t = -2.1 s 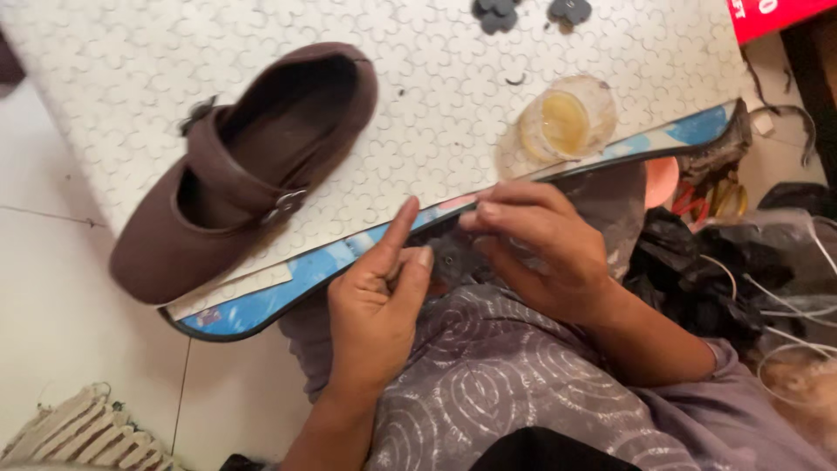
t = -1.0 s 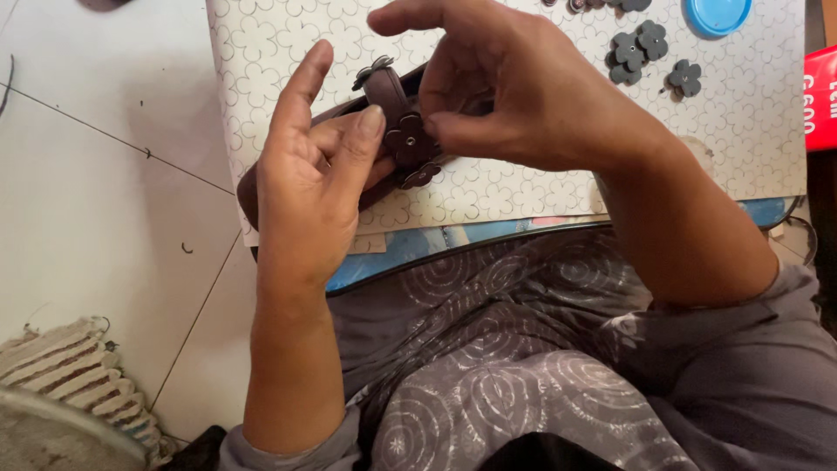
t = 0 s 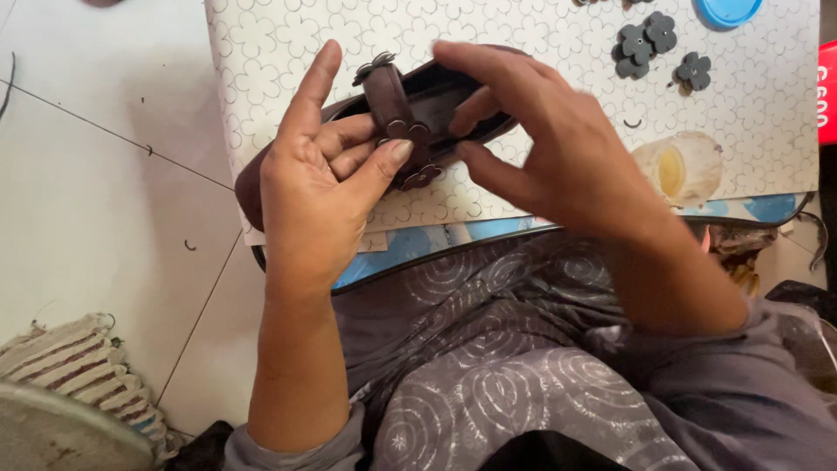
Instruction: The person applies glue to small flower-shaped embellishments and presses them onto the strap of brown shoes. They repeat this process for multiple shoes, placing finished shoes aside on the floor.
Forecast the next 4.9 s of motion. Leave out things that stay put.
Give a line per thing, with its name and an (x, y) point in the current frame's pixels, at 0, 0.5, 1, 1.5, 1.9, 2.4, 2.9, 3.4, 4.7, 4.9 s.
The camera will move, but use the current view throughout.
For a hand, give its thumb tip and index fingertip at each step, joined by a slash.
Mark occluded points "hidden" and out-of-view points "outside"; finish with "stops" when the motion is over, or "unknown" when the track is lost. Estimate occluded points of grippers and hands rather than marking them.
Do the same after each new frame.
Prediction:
brown strap shoe with flowers: (386, 131) (399, 136) (395, 147) (390, 147) (411, 149) (399, 152) stops
small leather flower: (405, 141) (408, 143) (417, 183) (394, 179) (406, 167) stops
small leather flower: (636, 43) (636, 43) (636, 43) (636, 43) (653, 55) (709, 76) (565, 194) (557, 191) (602, 253) (595, 258)
left hand: (403, 146)/(327, 46) (403, 148)/(330, 58) (421, 186)/(346, 83) (393, 181)/(331, 105) (369, 176)/(292, 127) (575, 229)/(556, 178) (576, 194)/(565, 166) (569, 193)/(561, 163) (598, 256)/(579, 189) (586, 260)/(565, 194)
right hand: (478, 157)/(458, 59) (494, 185)/(509, 105) (498, 220)/(509, 150) (756, 94)/(819, 13) (661, 73)/outside (672, 93)/outside (696, 210)/(734, 161) (673, 227)/(699, 185) (635, 276)/(632, 252) (638, 281)/(640, 262)

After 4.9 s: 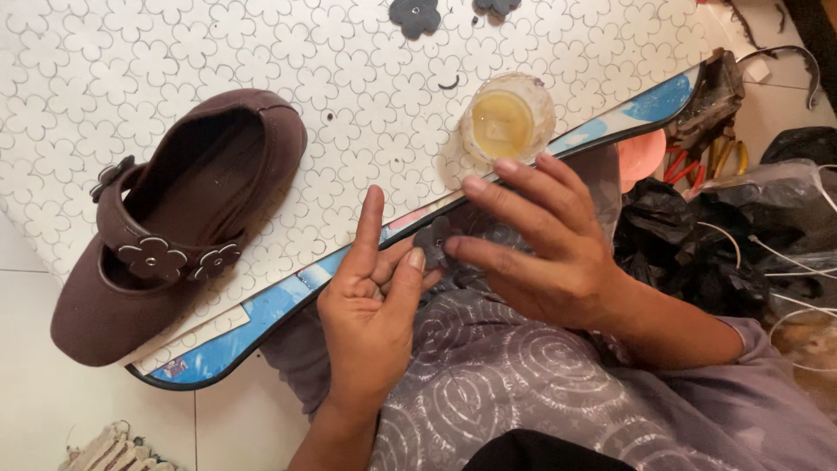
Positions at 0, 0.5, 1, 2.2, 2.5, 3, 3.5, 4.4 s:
brown strap shoe with flowers: (180, 222) (180, 222) (180, 222) (213, 253) (215, 249) (219, 246) (218, 240) (217, 237)
small leather flower: (437, 243) (427, 257) (383, 301) (248, 289) (252, 284) (250, 281) (231, 265) (232, 265)
left hand: (414, 256)/(374, 191) (402, 273)/(358, 210) (338, 312)/(315, 253) (178, 310)/(78, 262) (222, 307)/(87, 264) (236, 296)/(90, 253) (210, 279)/(85, 221) (201, 282)/(87, 226)
right hand: (481, 255)/(456, 243) (476, 289)/(443, 284) (391, 298)/(362, 280) (263, 290)/(179, 206) (266, 289)/(181, 210) (256, 290)/(180, 209) (238, 280)/(173, 186) (241, 281)/(187, 196)

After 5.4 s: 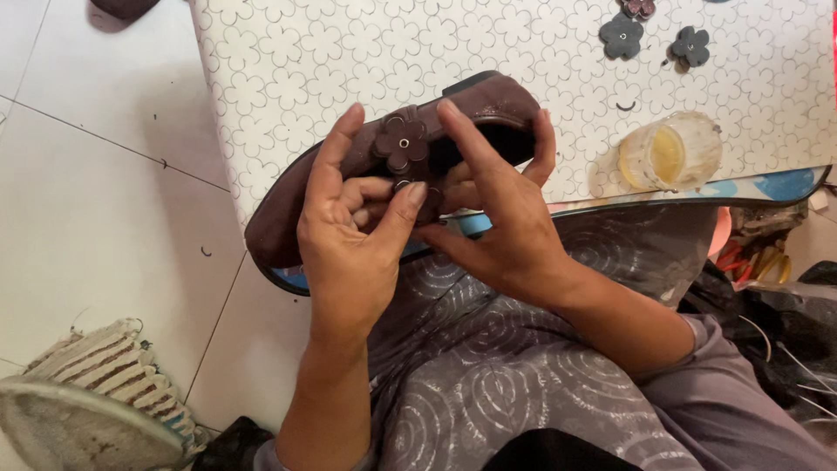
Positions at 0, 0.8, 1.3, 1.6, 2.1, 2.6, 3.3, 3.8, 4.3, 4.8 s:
brown strap shoe with flowers: (390, 167) (392, 159) (461, 146) (456, 134) (451, 130) (447, 137) (451, 140) (508, 153) outside outside
small leather flower: hidden hidden hidden (441, 122) (442, 115) (443, 109) (438, 124) (484, 54) hidden hidden
small leather flower: (415, 195) hidden hidden hidden hidden hidden (490, 114) (541, 43) hidden hidden
left hand: (419, 188)/(354, 113) (414, 172)/(355, 99) (511, 101)/outside (352, 61)/outside (456, 164)/(358, 89) (436, 147)/(384, 72) (432, 165)/(359, 86) (412, 154)/(292, 71) (304, 172)/(191, 134) (313, 200)/(214, 170)
right hand: (420, 232)/(455, 108) (401, 155)/(376, 97) (517, 196)/outside (481, 159)/(512, 67) (458, 132)/(424, 36) (489, 108)/(482, 35) (482, 281)/(490, 245) (576, 284)/(604, 134) outside outside

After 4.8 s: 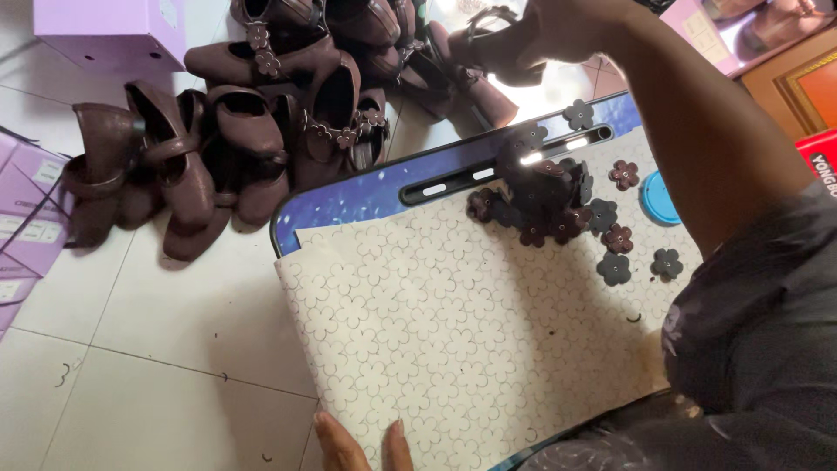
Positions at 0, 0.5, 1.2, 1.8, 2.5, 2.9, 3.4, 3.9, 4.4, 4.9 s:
brown strap shoe with flowers: (497, 46) (521, 72) stops
plain brown strap shoe: (97, 173) (97, 173) (97, 173) (126, 195) (148, 322) (148, 322) (148, 322) (148, 322) (148, 322) (146, 309)
bunch of plain brown shoes: (194, 177) (194, 177) (194, 182) (214, 247) outside outside stops
pair of plain brown shoes: (246, 128) (246, 128) (246, 128) (246, 128) (246, 128) (246, 128) (195, 164) (232, 304) outside hidden
left hand: (396, 435)/(312, 430) (390, 423)/(311, 403) (266, 208)/(231, 168) (272, 273)/(245, 250) (258, 416)/(240, 424) (204, 182)/(148, 145) (243, 181)/(212, 135) (261, 327)/(231, 319) outside (174, 382)/(119, 361)
right hand: (513, 69)/(515, 40) (562, 72)/(579, 18) (506, 277)/(516, 213) (545, 368)/(557, 311) (545, 378)/(551, 333) (526, 371)/(523, 324) (531, 379)/(520, 333) (549, 391)/(544, 367) (553, 397)/(558, 441) (559, 412)/(581, 383)

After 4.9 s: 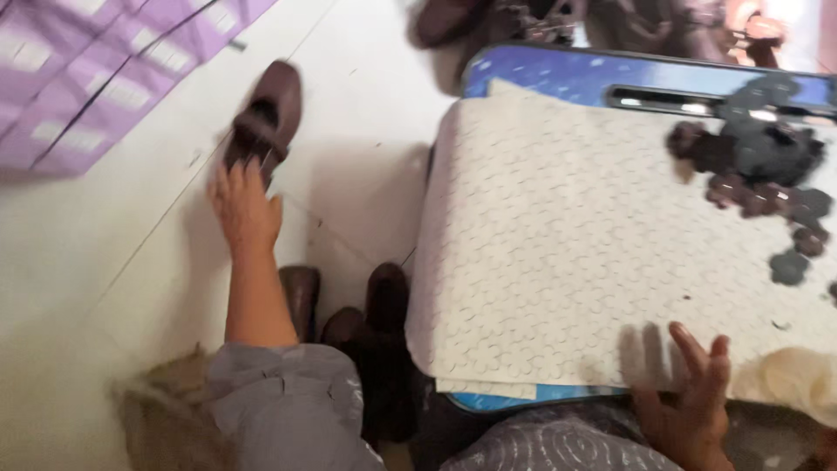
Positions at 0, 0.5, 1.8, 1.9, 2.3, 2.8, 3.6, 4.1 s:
small leather flower: (789, 267) (789, 267) (767, 273) (755, 271) (744, 286) (726, 344) (772, 428) (767, 436)
plain brown strap shoe: (262, 124) (218, 147) (612, 258) stops
left hand: (285, 185)/(253, 140) (297, 168)/(276, 171) (811, 296)/(812, 264) (793, 297)/(796, 261) (787, 305)/(783, 279) (773, 358)/(765, 321) (794, 438)/(801, 370) (794, 441)/(767, 348)
right hand: (638, 366)/(698, 340) (608, 397)/(641, 355) (812, 415)/outside (823, 424)/outside (811, 413)/outside outside outside outside

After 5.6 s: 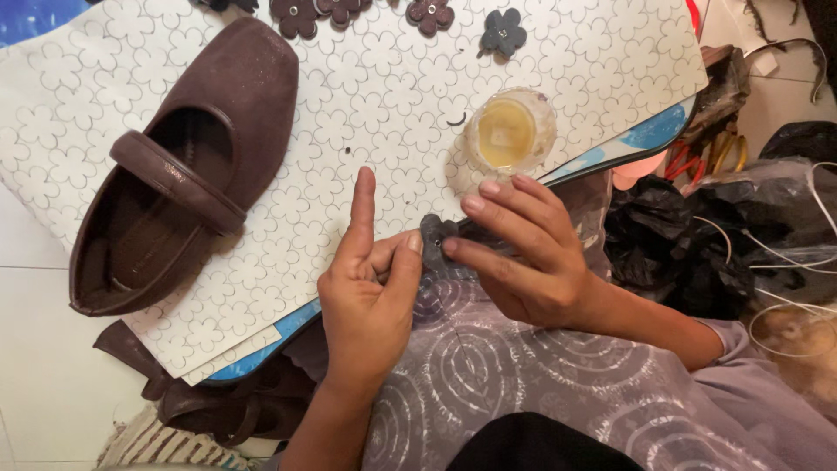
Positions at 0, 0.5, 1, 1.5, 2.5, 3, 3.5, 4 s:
small leather flower: (441, 243) (440, 256) (356, 230) (268, 263) (259, 247) (261, 249) (278, 267) (298, 264)
plain brown strap shoe: (183, 170) (183, 170) (182, 157) (212, 215) (230, 204) (233, 203) (240, 216) (257, 215)
left hand: (414, 243)/(364, 175) (417, 252)/(376, 179) (236, 203)/(194, 211) (209, 257)/(225, 258) (265, 251)/(242, 257) (264, 240)/(243, 258) (235, 265)/(259, 267) (302, 263)/(271, 297)
right hand: (476, 251)/(449, 245) (464, 246)/(468, 228) (397, 228)/(383, 152) (300, 252)/(258, 177) (295, 243)/(268, 181) (309, 246)/(279, 176) (335, 257)/(312, 195) (333, 257)/(310, 198)

